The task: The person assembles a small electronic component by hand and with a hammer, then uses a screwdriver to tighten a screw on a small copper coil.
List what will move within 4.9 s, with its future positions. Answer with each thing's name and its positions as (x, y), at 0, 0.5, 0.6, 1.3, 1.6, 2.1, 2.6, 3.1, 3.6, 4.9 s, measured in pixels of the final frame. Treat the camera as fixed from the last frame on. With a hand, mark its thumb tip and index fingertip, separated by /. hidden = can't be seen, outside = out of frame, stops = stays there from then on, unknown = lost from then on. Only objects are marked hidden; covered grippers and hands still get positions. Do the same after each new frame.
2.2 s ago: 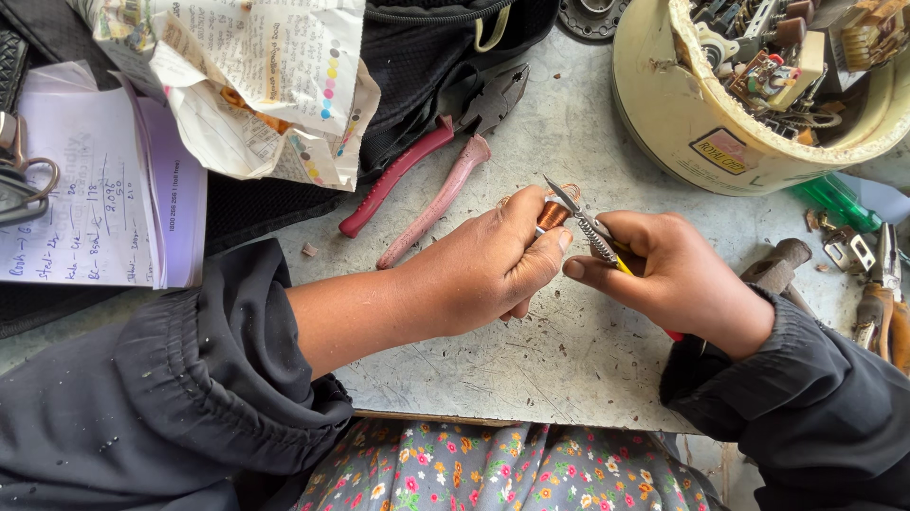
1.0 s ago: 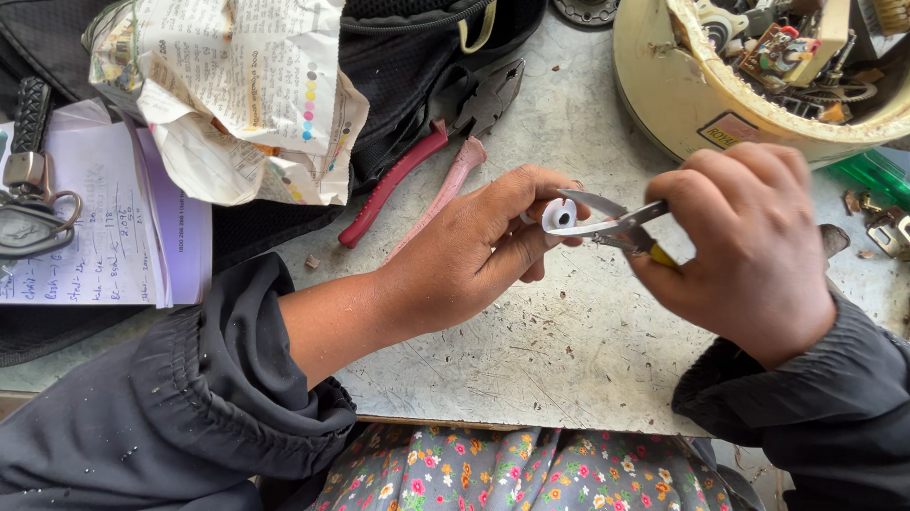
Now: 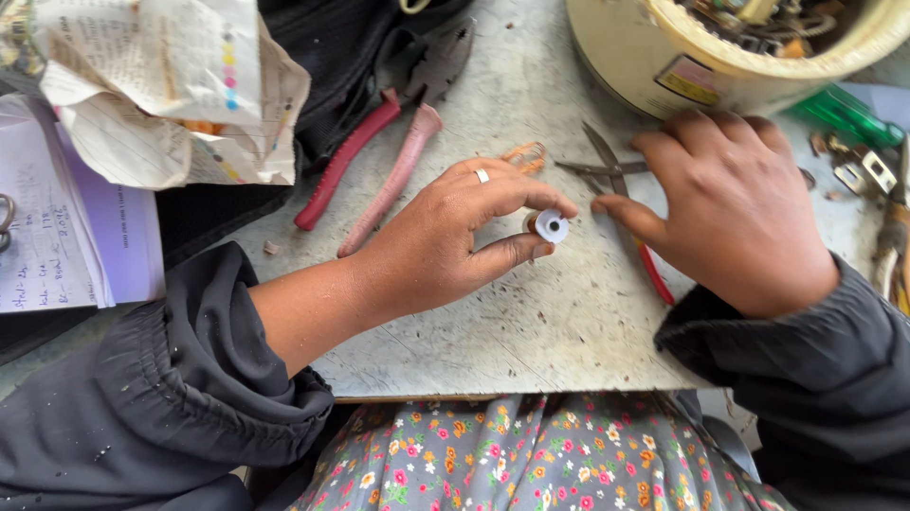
small copper coil on white bobbin: (549, 226) (545, 251) stops
snips with red and yellow handles: (617, 172) (607, 172) (607, 172) (607, 172) (620, 190) (631, 211) (534, 149) (608, 311) (790, 262) (775, 176)
small U-shaped metal bracket: (864, 172) (864, 172) (864, 172) (864, 172) (864, 172) (864, 172) (864, 172) (864, 172) hidden (750, 248)
left hand: (550, 255)/(570, 215) (539, 279)/(559, 228) (540, 282)/(561, 222) (521, 217)/(535, 179) (563, 265)/(603, 201) (687, 243)/(795, 152) (615, 164)/(604, 159) (667, 364)/(709, 273) (659, 343)/(719, 230) (541, 227)/(567, 180)
right hand: (605, 209)/(645, 145) (829, 248)/(839, 225) (819, 262)/(836, 235) (653, 284)/(668, 273) (718, 256)/(726, 240) (807, 354)/outside (768, 278)/(808, 267) (589, 462)/outside (667, 288)/outside (775, 229)/(794, 207)

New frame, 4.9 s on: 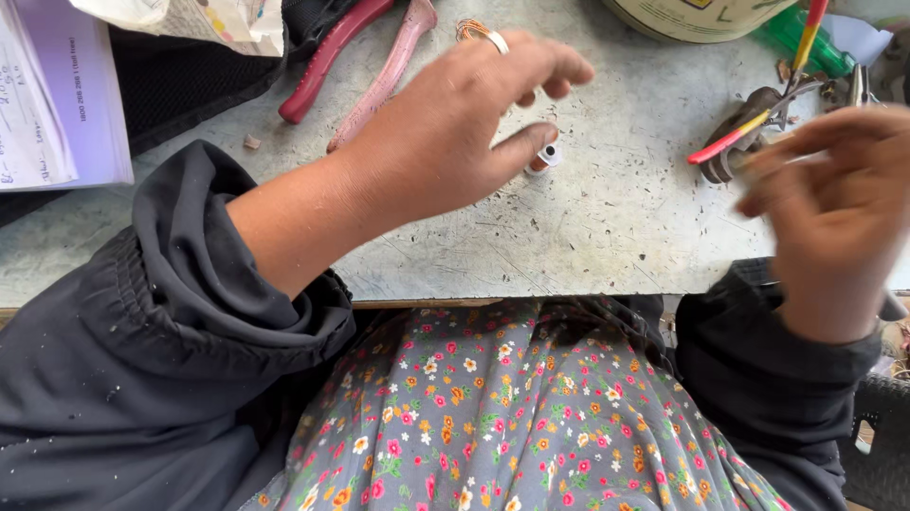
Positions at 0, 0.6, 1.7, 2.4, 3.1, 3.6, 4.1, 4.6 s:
small copper coil on white bobbin: (542, 159) (542, 159) (542, 159) (562, 174) hidden hidden hidden hidden
small U-shaped metal bracket: (761, 168) (594, 121) (554, 74) (552, 122) (591, 142) (608, 158) (612, 156) (596, 151)
left hand: (545, 134)/(581, 74) (568, 142)/(589, 93) (539, 95)/(564, 35) (567, 153)/(563, 103) (600, 162)/(623, 118) (614, 192)/(616, 167) (623, 183)/(616, 189) (621, 171)/(595, 189)
right hand: (789, 147)/(813, 121) (631, 147)/(610, 120) (578, 181)/(579, 136) (574, 193)/(576, 150) (593, 191)/(645, 118) (627, 164)/(655, 155) (618, 168)/(656, 177) (615, 167)/(649, 167)

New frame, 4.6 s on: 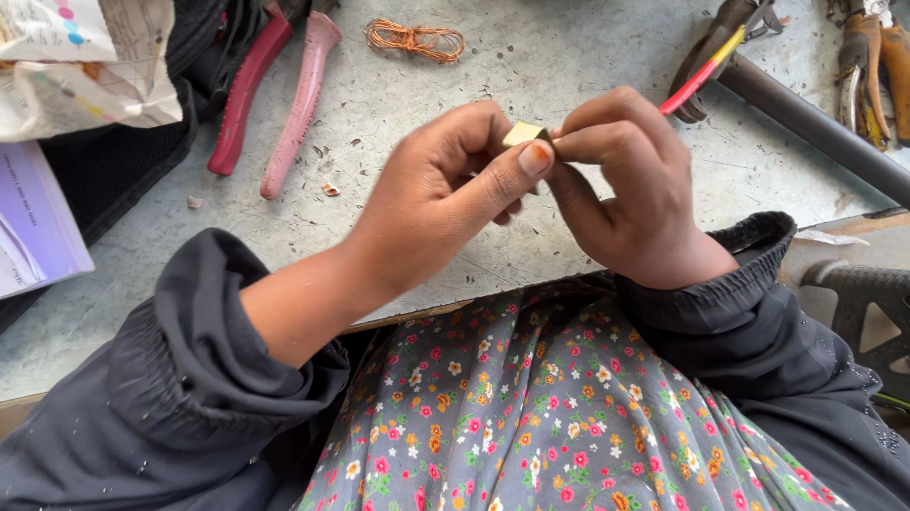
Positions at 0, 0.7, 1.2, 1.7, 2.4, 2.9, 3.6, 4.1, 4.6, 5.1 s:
small U-shaped metal bracket: (526, 136) (510, 118) (519, 127) (519, 131) (519, 132) (515, 130) (518, 142) (514, 147) (511, 160) (511, 159)
left hand: (534, 156)/(524, 176) (504, 146)/(504, 118) (504, 149)/(518, 111) (508, 154)/(519, 106) (510, 152)/(513, 113) (502, 154)/(504, 112) (506, 164)/(510, 127) (502, 170)/(520, 129) (516, 188)/(518, 143) (518, 183)/(535, 128)
right hand: (546, 148)/(573, 141) (533, 169)/(528, 115) (518, 181)/(531, 141) (514, 183)/(534, 141) (518, 177)/(529, 143) (515, 191)/(528, 147) (510, 191)/(527, 152) (529, 175)/(530, 124) (520, 188)/(533, 152) (516, 196)/(540, 176)

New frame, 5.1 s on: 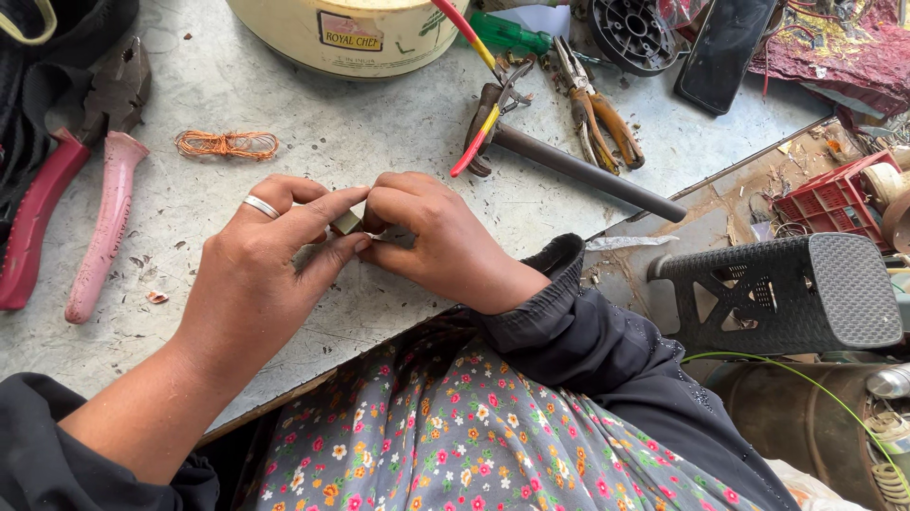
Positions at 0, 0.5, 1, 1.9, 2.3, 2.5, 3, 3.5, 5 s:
claw hammer: (483, 128) (483, 128) (483, 128) (483, 128) (483, 128) (483, 128) (475, 127) outside (414, 155)
left hand: (357, 242)/(360, 191) (347, 238)/(322, 168) (348, 238)/(331, 220) (346, 244)/(343, 222) (341, 238)/(344, 217) (340, 239)/(342, 218) (342, 247)/(335, 230) stops
right hand: (363, 254)/(379, 231) (355, 244)/(324, 201) (380, 235)/(327, 206) (359, 216)/(349, 200) (362, 215)/(351, 199) (365, 219)/(346, 201) (515, 165)/(516, 127) (552, 72)/(529, 42) (456, 218)/(442, 166)

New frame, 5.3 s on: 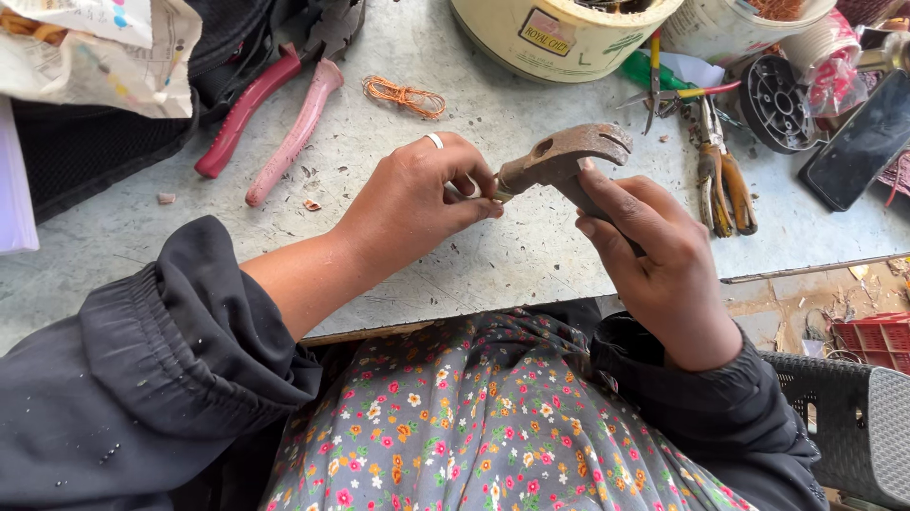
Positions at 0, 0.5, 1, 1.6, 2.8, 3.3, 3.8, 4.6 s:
claw hammer: (562, 158) (616, 142) (649, 141) (597, 181) (574, 184) (574, 205) (567, 186) (728, 107)
left hand: (498, 212)/(485, 201) (498, 213)/(492, 192) (501, 222)/(497, 203) (504, 221)/(499, 196) (517, 219)/(516, 189) (512, 227)/(513, 195) (509, 221)/(512, 192) (501, 214)/(497, 192)
right hand: (585, 226)/(584, 167) (607, 215)/(612, 169) (614, 245)/(616, 205) (617, 246)/(635, 207) (603, 250)/(601, 182) (611, 259)/(610, 201) (594, 245)/(604, 197) (610, 207)/(608, 189)

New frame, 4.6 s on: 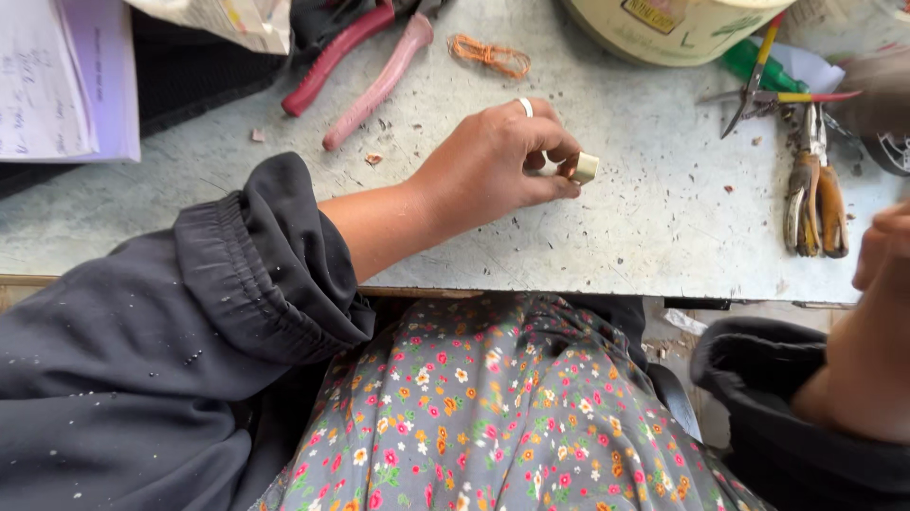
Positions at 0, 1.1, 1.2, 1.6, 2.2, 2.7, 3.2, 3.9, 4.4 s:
small copper coil on white bobbin: (569, 169) (580, 150) (578, 152) (572, 159) hidden hidden hidden hidden (587, 172)
small U-shaped metal bracket: (584, 168) (600, 149) (593, 162) (588, 158) (593, 157) (590, 167) (588, 155) (584, 159) (579, 158)
claw hammer: (879, 97) (690, 123) (676, 125) (722, 121) (762, 115) (836, 104) (797, 116) (734, 94) (652, 109)
left hand: (571, 194)/(571, 170) (580, 173)/(581, 156) (584, 176)/(583, 153) (578, 186)/(582, 152) (580, 180)/(582, 154) (579, 192)/(577, 162) (577, 178)/(581, 153) (576, 184)/(577, 153) (578, 189)/(590, 147)
right hand: (699, 201)/(701, 180) (701, 204)/(715, 153) (696, 199)/(713, 142) (750, 200)/(757, 186) (718, 216)/(716, 201) (722, 204)/(725, 176) (701, 211)/(705, 170) (740, 158)/(777, 119) (692, 146)/(689, 84)

